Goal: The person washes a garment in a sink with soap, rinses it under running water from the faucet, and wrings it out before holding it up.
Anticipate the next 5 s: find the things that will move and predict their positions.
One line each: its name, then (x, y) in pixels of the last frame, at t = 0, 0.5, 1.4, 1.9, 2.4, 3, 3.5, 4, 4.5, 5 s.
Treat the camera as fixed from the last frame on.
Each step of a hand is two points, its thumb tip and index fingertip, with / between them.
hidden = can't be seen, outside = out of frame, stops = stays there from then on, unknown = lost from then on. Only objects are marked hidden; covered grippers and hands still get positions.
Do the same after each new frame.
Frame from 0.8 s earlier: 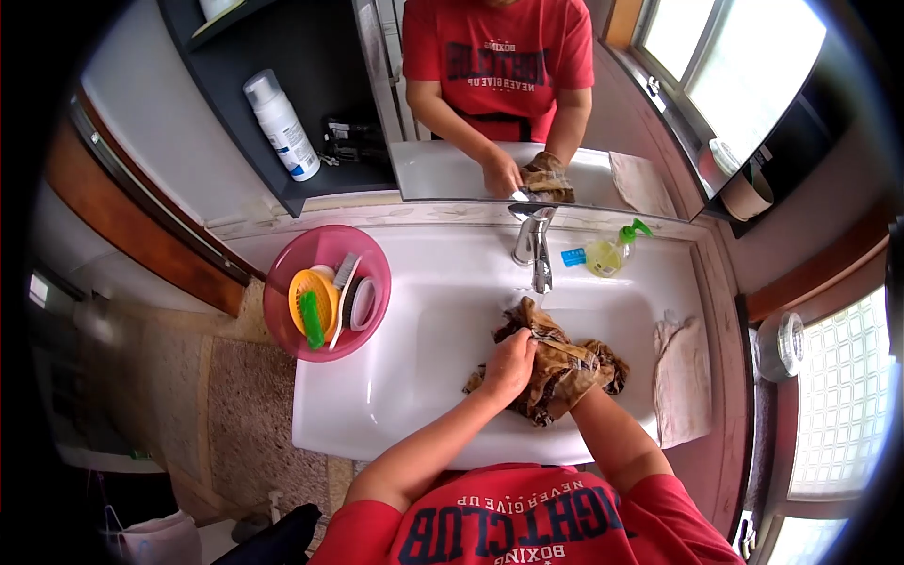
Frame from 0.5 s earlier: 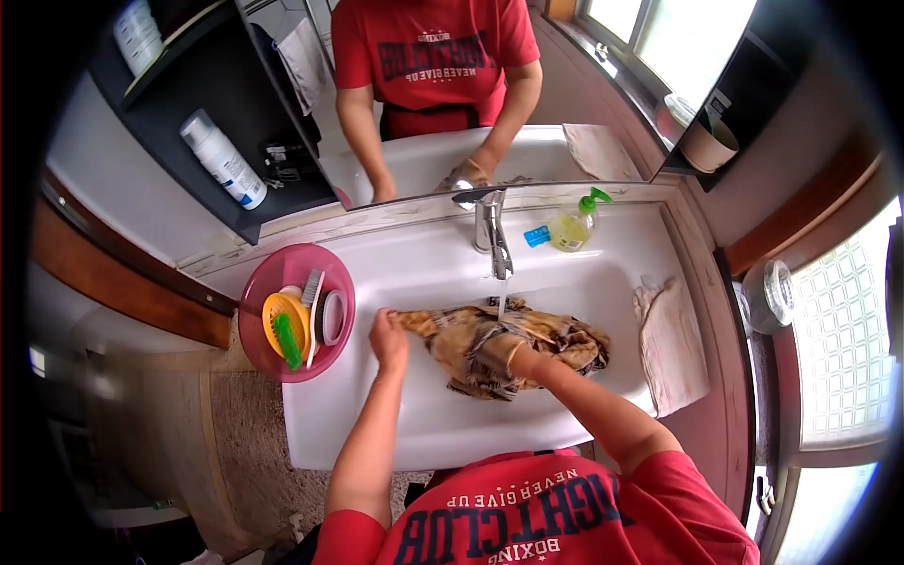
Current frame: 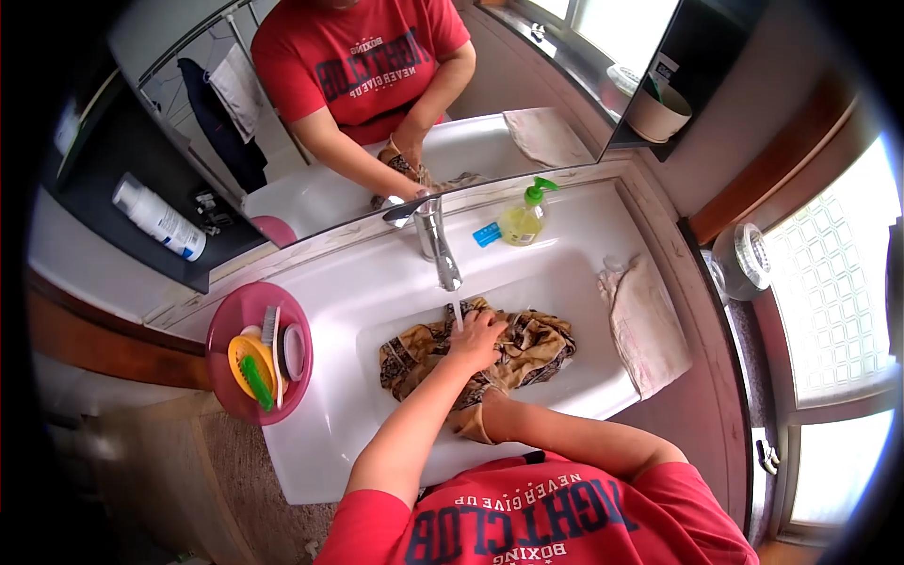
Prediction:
left hand: (500, 347)/(501, 325) (397, 319)/(396, 315) (503, 376)/(506, 357) (524, 380)/(506, 344) (509, 361)/(504, 362) (561, 415)/(551, 408) (484, 354)/(477, 340) (491, 348)/(476, 337) (532, 378)/(528, 368) (508, 364)/(495, 345)
right hand: (491, 431)/(472, 432) (567, 367)/(569, 352) (464, 346)/(457, 333) (478, 317)/(471, 304) (482, 327)/(472, 308) (456, 354)/(441, 331) (484, 329)/(477, 312) (477, 330)/(469, 303) (480, 337)/(470, 308) (467, 345)/(456, 316)

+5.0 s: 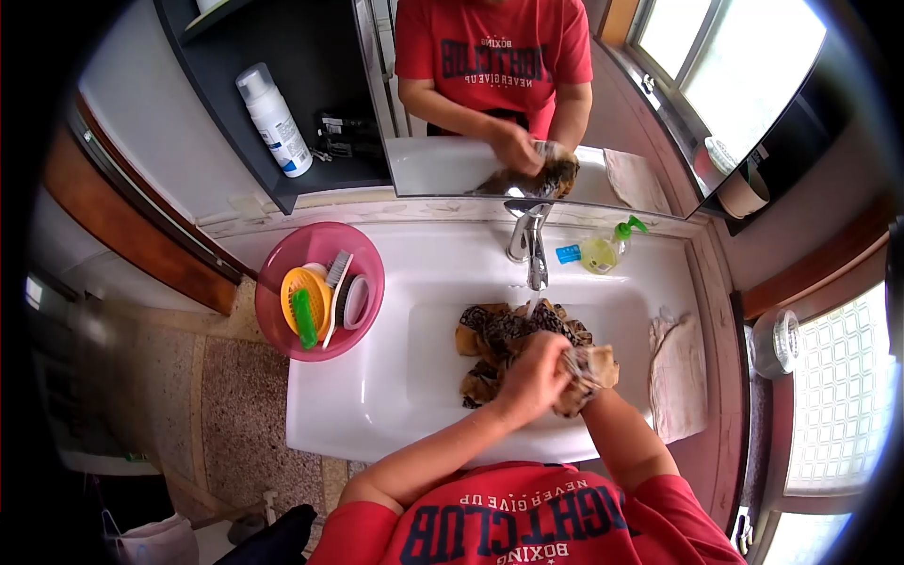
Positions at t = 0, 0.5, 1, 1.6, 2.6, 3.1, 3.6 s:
brown patterned garment: (534, 353) (540, 358) (554, 359) (533, 357) (539, 358) (548, 362) (540, 355)
left hand: (570, 370)/(566, 349) (525, 341)/(521, 331) (492, 300)/(489, 299) (505, 317)/(499, 303) (520, 335)/(520, 321) (494, 329)/(494, 332) (445, 304)/(447, 294)
right hand: (523, 347)/(521, 318) (508, 337)/(506, 308) (646, 373)/(639, 373) (555, 348)/(565, 317) (540, 338)/(538, 325) (594, 337)/(594, 323) (601, 303)/(592, 299)

